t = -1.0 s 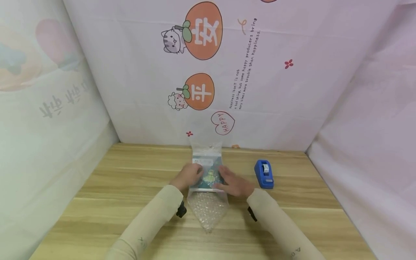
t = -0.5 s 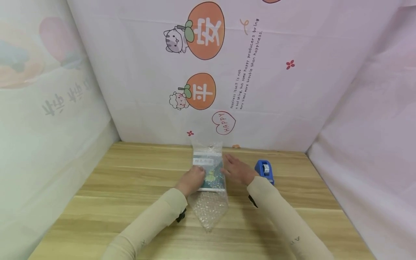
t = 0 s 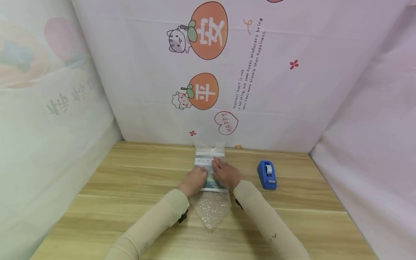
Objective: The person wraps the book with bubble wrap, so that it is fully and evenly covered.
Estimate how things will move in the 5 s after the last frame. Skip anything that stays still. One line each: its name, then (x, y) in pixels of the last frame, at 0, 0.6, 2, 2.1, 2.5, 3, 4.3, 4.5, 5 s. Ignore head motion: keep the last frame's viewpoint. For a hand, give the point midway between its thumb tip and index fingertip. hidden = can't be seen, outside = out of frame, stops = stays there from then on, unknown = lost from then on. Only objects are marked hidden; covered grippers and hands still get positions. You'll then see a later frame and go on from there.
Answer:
clear bubble wrap sheet: (211, 183) (211, 183) (211, 183) (211, 183) (211, 183) (211, 181) (211, 169) stops
left hand: (208, 175) (209, 176) (212, 210) (212, 213) (214, 215) (211, 212) (212, 173) (213, 170) (213, 168)

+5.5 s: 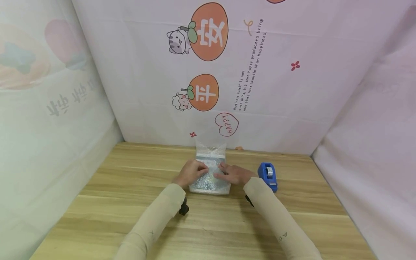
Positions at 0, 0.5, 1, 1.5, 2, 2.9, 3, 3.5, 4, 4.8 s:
left hand: (212, 171) (213, 171) (212, 171) (208, 171) (212, 193) stops

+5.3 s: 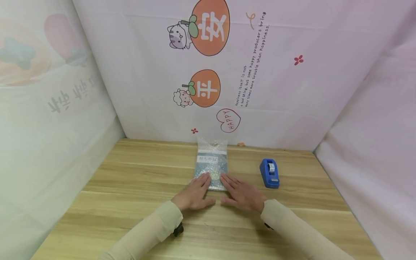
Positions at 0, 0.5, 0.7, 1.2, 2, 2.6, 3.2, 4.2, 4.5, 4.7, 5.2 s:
right hand: (225, 189) (225, 184) (225, 177) (233, 162) (232, 144) (229, 144) (225, 138) (212, 146) (215, 153) (216, 157) (217, 164)

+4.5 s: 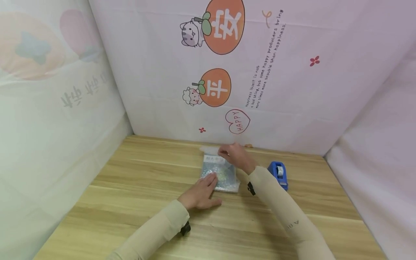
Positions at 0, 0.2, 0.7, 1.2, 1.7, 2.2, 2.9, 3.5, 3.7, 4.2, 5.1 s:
right hand: (223, 154) (223, 158) (225, 165) (225, 171) (228, 173) (223, 180) (223, 179) (226, 169) (236, 163) (276, 161) (291, 180)

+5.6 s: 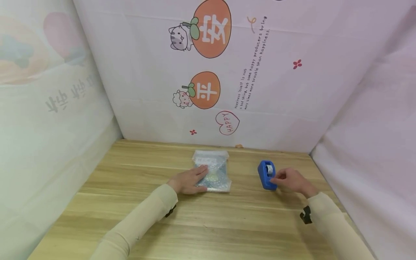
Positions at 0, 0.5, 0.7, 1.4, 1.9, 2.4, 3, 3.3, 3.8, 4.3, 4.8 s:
right hand: (276, 182) (278, 183) (280, 183) (277, 181) (278, 181) (278, 184) (279, 188) (280, 189) stops

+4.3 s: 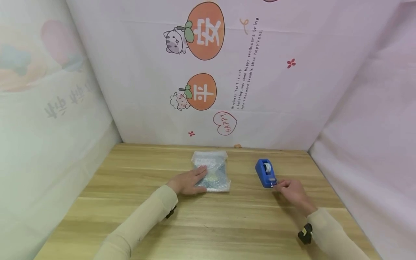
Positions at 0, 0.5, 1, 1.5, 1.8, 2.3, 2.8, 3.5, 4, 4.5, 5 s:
piece of clear tape: (272, 186) (273, 184) (275, 184) (275, 184) (275, 184) (273, 186) (246, 184) (217, 174) (211, 170) (209, 172) (209, 173)
right hand: (279, 189) (279, 189) (280, 189) (280, 188) (282, 191) (277, 188) (251, 182) (222, 173) (215, 169) (215, 172) (215, 174)

